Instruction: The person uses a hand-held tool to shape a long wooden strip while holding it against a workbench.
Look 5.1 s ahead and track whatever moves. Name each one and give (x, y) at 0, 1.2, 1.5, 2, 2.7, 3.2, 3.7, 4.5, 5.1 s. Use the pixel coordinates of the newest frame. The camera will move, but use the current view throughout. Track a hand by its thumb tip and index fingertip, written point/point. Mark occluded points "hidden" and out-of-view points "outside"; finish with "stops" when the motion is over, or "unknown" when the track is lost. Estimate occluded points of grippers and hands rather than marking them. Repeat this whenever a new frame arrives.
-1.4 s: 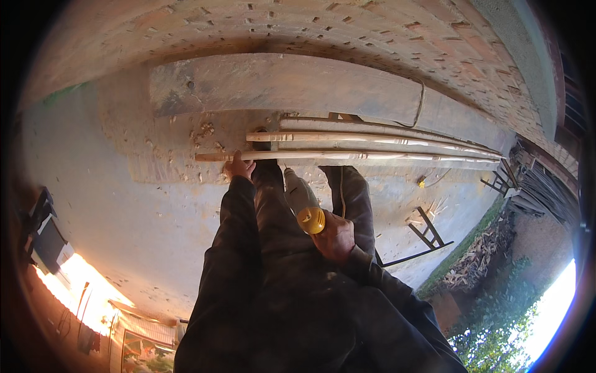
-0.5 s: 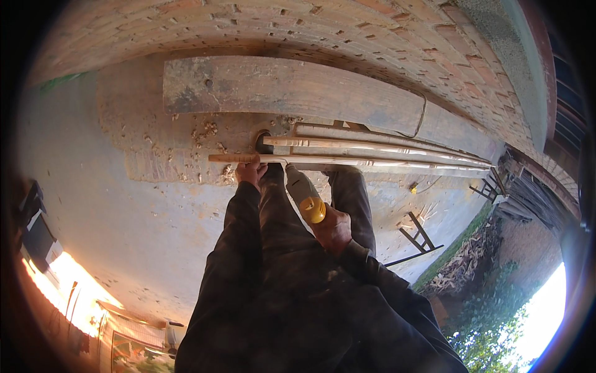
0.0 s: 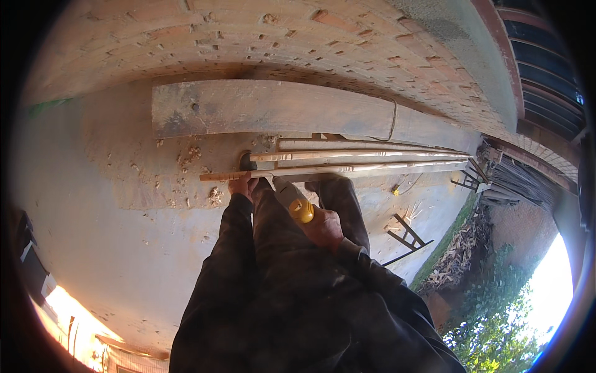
left hand: (249, 171)/(246, 171) (238, 170)/(242, 177) (233, 170)/(238, 175) (237, 168)/(243, 170) (241, 167)/(242, 174) (240, 169)/(242, 173) (240, 170)/(242, 174) (237, 170)/(239, 174) (233, 173)/(234, 176)
right hand: (296, 218)/(302, 212) (301, 219)/(304, 211) (298, 222)/(302, 213) (298, 223)/(303, 211) (305, 227)/(309, 216) (305, 227)/(309, 217) (303, 229)/(307, 216) stops

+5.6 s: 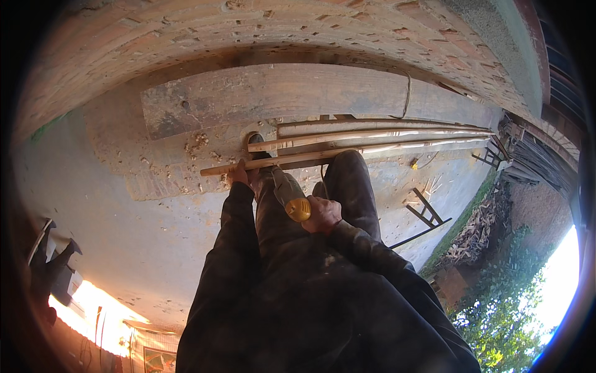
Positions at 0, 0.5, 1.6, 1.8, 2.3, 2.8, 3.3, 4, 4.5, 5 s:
yellow and grey electric drill: (290, 194) (290, 192) (290, 192) (290, 192) (289, 193) (289, 192) (288, 192) (288, 189) (296, 201) (318, 202)
right hand: (303, 217)/(307, 205) (302, 217)/(307, 205) (302, 216)/(307, 204) (301, 216)/(306, 205) (301, 215)/(306, 204) (301, 215)/(306, 204) (300, 215)/(305, 204) (299, 210)/(303, 202) (308, 222)/(311, 212) (320, 222)/(325, 210)

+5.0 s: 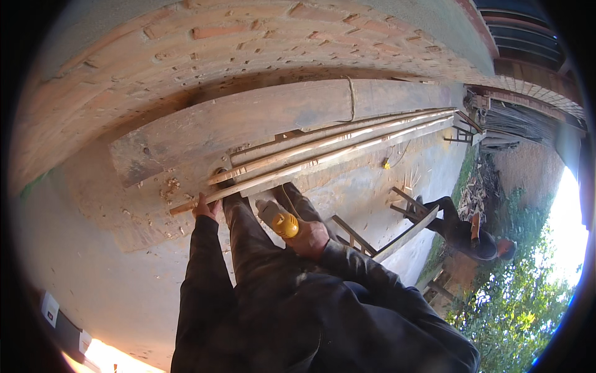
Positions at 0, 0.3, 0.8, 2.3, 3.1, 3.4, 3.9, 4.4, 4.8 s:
yellow and grey electric drill: (277, 218) (296, 223) (327, 220) (294, 227) (261, 238) (260, 244) (253, 239) (267, 227) (270, 227)
long wooden strip: (312, 163) (322, 160) (349, 149) (289, 171) (284, 172) (283, 171) (280, 170) (280, 170) (270, 175)
left hand: (200, 192)/(207, 194) (206, 199)/(206, 208) (258, 187)/(252, 175) (217, 203)/(213, 194) (203, 197)/(205, 196) (203, 194)/(202, 193) (198, 191)/(197, 189) (207, 192)/(206, 190) (194, 198)/(193, 195)
right hand: (283, 237)/(287, 225) (301, 240)/(305, 231) (329, 236)/(328, 229) (303, 243)/(307, 236) (272, 256)/(277, 246) (271, 259)/(277, 249) (262, 255)/(264, 242) (273, 247)/(276, 226) (276, 247)/(280, 230)

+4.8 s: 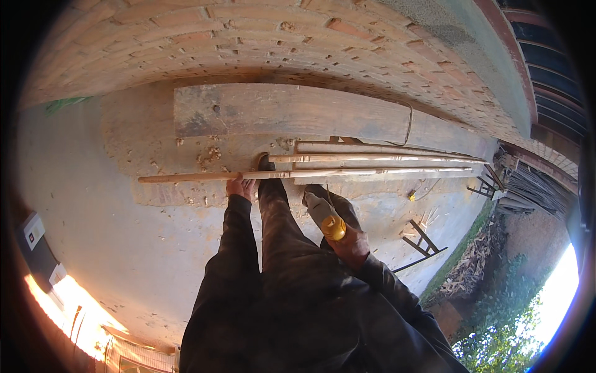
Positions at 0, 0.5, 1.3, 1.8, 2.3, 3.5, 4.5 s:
yellow and grey electric drill: (324, 215) (320, 214) (319, 200) (320, 201) (317, 206) (315, 200) (316, 201)
left hand: (241, 172)/(240, 169) (232, 171)/(232, 170) (231, 175)/(230, 172) (231, 173)/(229, 171) (234, 171)/(229, 170) (230, 177)/(229, 175) (231, 175)/(230, 175)
right hand: (325, 235)/(332, 221) (321, 232)/(328, 220) (320, 220)/(325, 208) (321, 220)/(326, 209) (319, 225)/(323, 212) (316, 218)/(323, 210) (318, 220)/(324, 212)

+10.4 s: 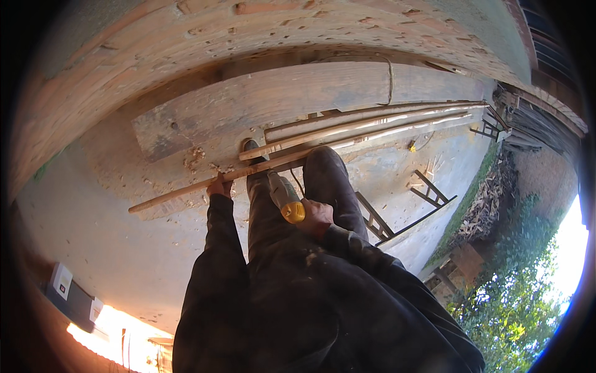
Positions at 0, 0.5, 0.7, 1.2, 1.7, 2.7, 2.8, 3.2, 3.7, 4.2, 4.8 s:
yellow and grey electric drill: (286, 198) (286, 197) (285, 198) (285, 197) (284, 197) (283, 193) (283, 193) (286, 198) (290, 208) (320, 206) (354, 208)
long wooden strip: (301, 155) (300, 155) (301, 155) (301, 155) (300, 154) (301, 154) (301, 154) (300, 153) (298, 153) (311, 149) (338, 138)
left hand: (218, 171)/(221, 172) (218, 171)/(220, 172) (218, 171)/(220, 172) (218, 171)/(220, 172) (217, 171)/(220, 172) (218, 170)/(220, 171) (219, 170)/(221, 171) (219, 169)/(221, 170) (218, 167)/(221, 167) (219, 167)/(221, 167) (243, 171)/(233, 172)
right hand: (294, 220)/(301, 208) (293, 217)/(302, 209) (294, 219)/(302, 208) (293, 217)/(301, 208) (293, 217)/(300, 207) (294, 213)/(299, 205) (294, 213)/(299, 204) (300, 217)/(303, 209) (308, 228)/(308, 217) (324, 222)/(326, 213) (356, 220)/(354, 212)

